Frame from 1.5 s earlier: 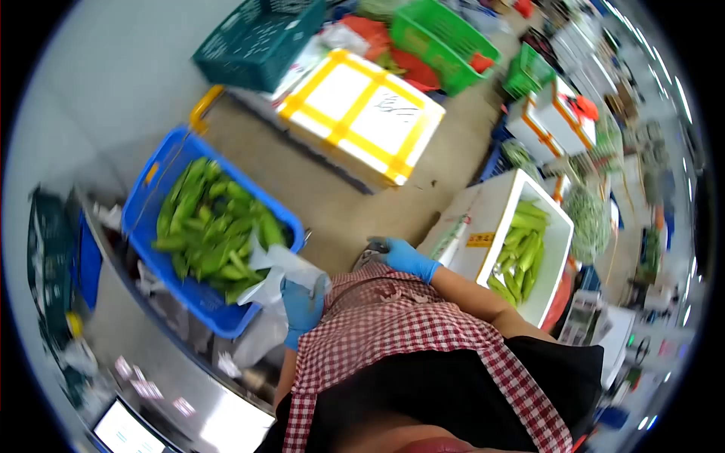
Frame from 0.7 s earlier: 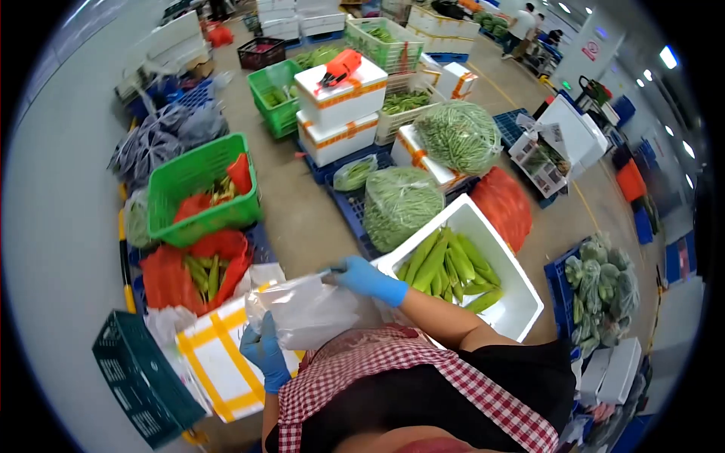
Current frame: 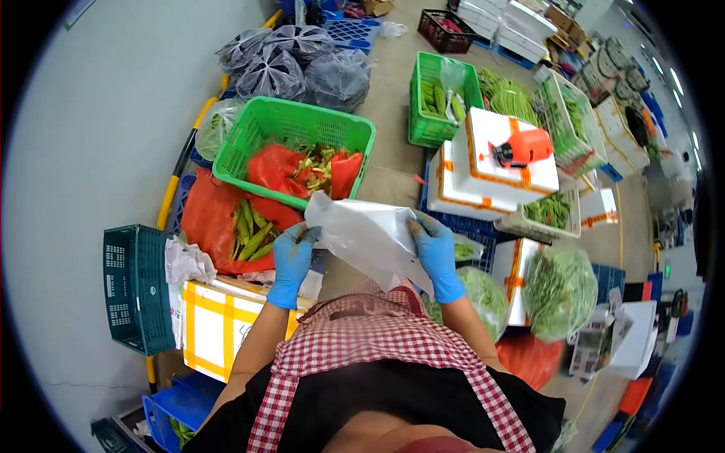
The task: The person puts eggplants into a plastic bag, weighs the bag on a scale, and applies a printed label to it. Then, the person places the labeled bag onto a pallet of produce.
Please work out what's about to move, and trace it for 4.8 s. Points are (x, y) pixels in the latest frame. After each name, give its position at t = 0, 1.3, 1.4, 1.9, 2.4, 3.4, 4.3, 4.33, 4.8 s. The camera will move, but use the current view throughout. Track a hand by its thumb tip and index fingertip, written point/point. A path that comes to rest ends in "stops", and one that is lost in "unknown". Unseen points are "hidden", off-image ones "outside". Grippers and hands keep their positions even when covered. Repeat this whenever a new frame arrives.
clear plastic bag: (365, 236) (379, 14) (379, 14) (357, 6) outside outside (361, 13) (362, 11) outside
left hand: (319, 231)/(319, 225) (374, 15)/(377, 13) (367, 13)/(369, 10) (349, 7)/(351, 14) outside outside (360, 43)/(356, 46) (361, 46)/(359, 48) outside/(333, 0)
right hand: (412, 223)/(411, 217) (393, 12)/(385, 11) (389, 11)/(385, 14) (370, 6)/(366, 9) outside outside outside outside outside

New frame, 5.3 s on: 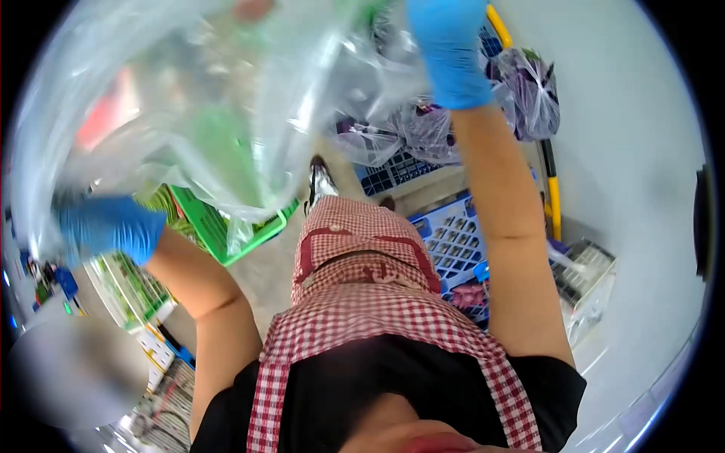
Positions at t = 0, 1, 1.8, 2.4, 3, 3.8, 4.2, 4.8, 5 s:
clear plastic bag: (204, 102) (343, 218) (321, 199) (303, 204) (331, 197) (324, 201) (327, 200) (320, 199) (319, 202)
pair of purple eggplants: hidden (344, 100) (373, 108) (357, 159) (338, 190) (317, 182) (319, 183) (312, 183) (310, 190)
large translucent sack of eggplants: (368, 130) (368, 130) (368, 130) (368, 130) (368, 130) (326, 113) (324, 110) (344, 118) (344, 117)
left hand: (79, 173)/(77, 157) (377, 246)/(384, 243) (323, 230)/(324, 228) (305, 219)/(310, 220) (338, 245)/(336, 245) (325, 247)/(325, 248) (337, 249)/(336, 248) (335, 240)/(333, 238) (336, 243)/(335, 240)
right hand: (426, 3)/outside (340, 118)/(358, 95) (374, 115)/(375, 111) (383, 197)/(379, 176) (331, 206)/(334, 211) (356, 94)/(355, 96) (326, 109)/(331, 109) (327, 130)/(342, 118) (327, 125)/(339, 119)

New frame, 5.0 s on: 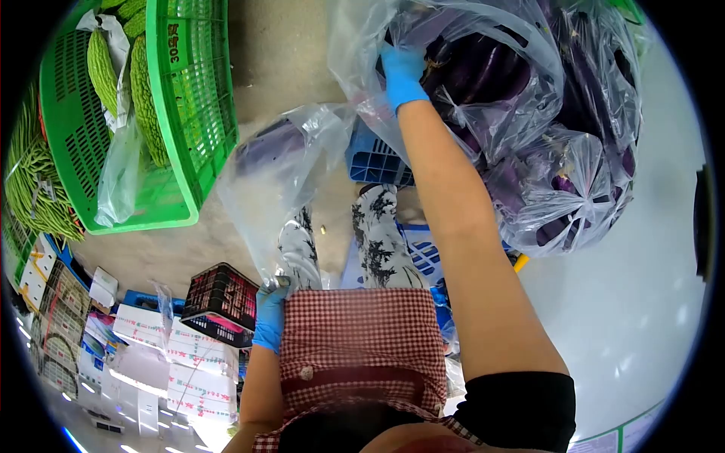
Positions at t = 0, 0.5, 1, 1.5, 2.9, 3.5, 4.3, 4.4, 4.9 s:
clear plastic bag: (278, 181) (278, 185) (273, 184) (271, 182) (254, 189) (272, 184) (274, 175) (265, 180) (235, 209)
pair of purple eggplants: (270, 147) (264, 150) (257, 153) (254, 155) (235, 167) (264, 181) (259, 175) hidden hidden
pair of purple eggplants: hidden (426, 56) (432, 40) (437, 41) (443, 80) (415, 64) (526, 129) (535, 157) (341, 282)
large translucent sack of eggplants: (447, 68) (438, 87) (461, 75) (461, 75) (461, 75) (461, 75) (439, 92) (433, 83) (439, 63)
left hand: (286, 287)/(285, 280) (284, 290)/(283, 280) (285, 288)/(284, 280) (281, 288)/(281, 280) (263, 290)/(265, 284) (354, 239)/(355, 214) (353, 223)/(351, 226) (324, 231)/(326, 229) (254, 304)/(231, 253)
right hand: (378, 42)/(404, 46) outside (388, 62)/(395, 71) (396, 70)/(412, 67) (430, 165)/(468, 130) (382, 125)/(398, 107) (542, 216)/(524, 191) (541, 286)/(527, 268) (430, 389)/(423, 320)

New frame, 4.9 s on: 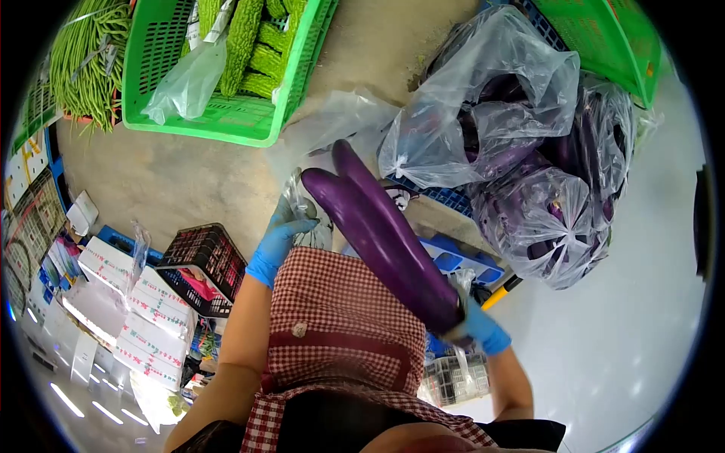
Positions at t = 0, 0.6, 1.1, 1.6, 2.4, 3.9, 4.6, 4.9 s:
clear plastic bag: (328, 138) (299, 159) (346, 152) (350, 150) (349, 144) (351, 145) (346, 150) (336, 154)
pair of purple eggplants: (379, 236) (336, 150) (339, 122) (358, 123) (358, 117) (361, 119) (353, 123) (337, 128)
pair of purple eggplants: hidden hidden hidden hidden (521, 147) (486, 105) (517, 216) (577, 167)
large translucent sack of eggplants: (487, 108) (487, 108) (487, 108) (491, 121) (499, 118) (499, 101) stops
left hand: (311, 224)/(300, 177) (287, 242)/(286, 195) (301, 245)/(295, 194) (311, 240)/(303, 205) (313, 232)/(308, 200) (326, 226)/(321, 203) (312, 226)/(305, 194) (300, 227)/(291, 187)
right hand: (445, 338)/(443, 279) (335, 133)/(331, 137) (413, 194)/(403, 184) (512, 154)/(520, 143) (541, 159)/(539, 154) (506, 104)/(502, 98) (507, 243)/(506, 215) (496, 202)/(528, 180)

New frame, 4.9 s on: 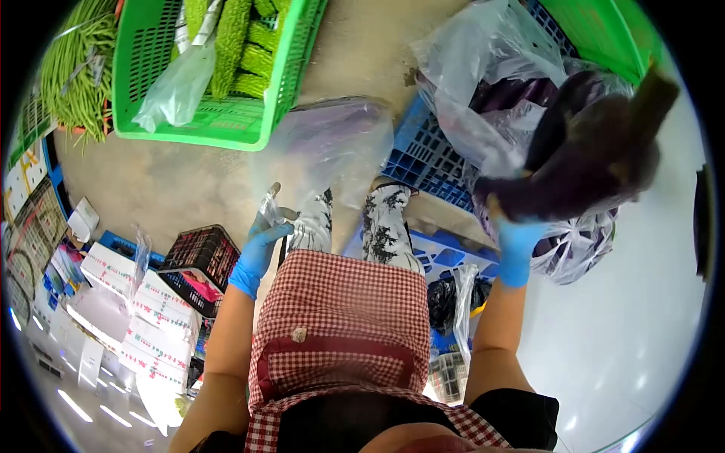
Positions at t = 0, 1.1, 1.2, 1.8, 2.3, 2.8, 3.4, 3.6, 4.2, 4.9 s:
clear plastic bag: (323, 153) (309, 158) (306, 155) (302, 165) (317, 151) (332, 155) (327, 155) (321, 152) (318, 142) (292, 215)
pair of purple eggplants: (578, 159) (329, 200) (331, 188) (350, 177) (321, 133) hidden hidden hidden hidden hidden
large translucent sack of eggplants: (493, 91) (493, 91) (493, 91) (493, 91) (493, 91) (493, 91) (481, 91) (481, 93) (474, 97) (493, 80)
left hand: (287, 230)/(279, 189) (272, 225)/(262, 184) (266, 221)/(255, 183) (316, 262)/(308, 210) (281, 231)/(279, 188) (279, 227)/(282, 214) (282, 238)/(282, 229) (287, 238)/(287, 230) (296, 232)/(295, 221) (302, 325)/(299, 286)
right hand: (491, 199)/(525, 174) (363, 241)/(360, 213) (367, 226)/(365, 200) (356, 149)/(360, 166) (363, 169)/(366, 155) (418, 199)/(418, 192) (493, 129)/(493, 127) (495, 123)/(497, 123) (501, 92)/(493, 91) (517, 159)/(510, 163)

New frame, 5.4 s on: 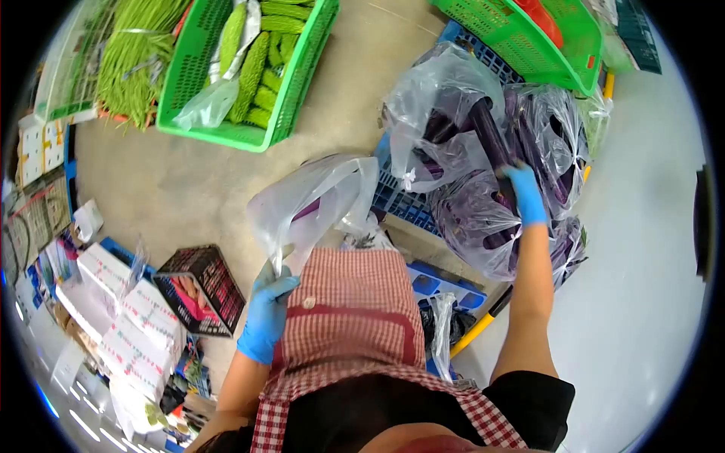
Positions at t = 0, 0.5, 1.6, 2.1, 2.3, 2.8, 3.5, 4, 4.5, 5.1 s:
clear plastic bag: (312, 206) outside hidden hidden hidden hidden hidden hidden hidden hidden
dark purple eggplant: (491, 138) (449, 345) hidden hidden hidden hidden hidden hidden hidden hidden
left hand: (295, 286)/(292, 251) outside unknown
right hand: (502, 170)/(500, 165) (543, 388)/(523, 344) unknown

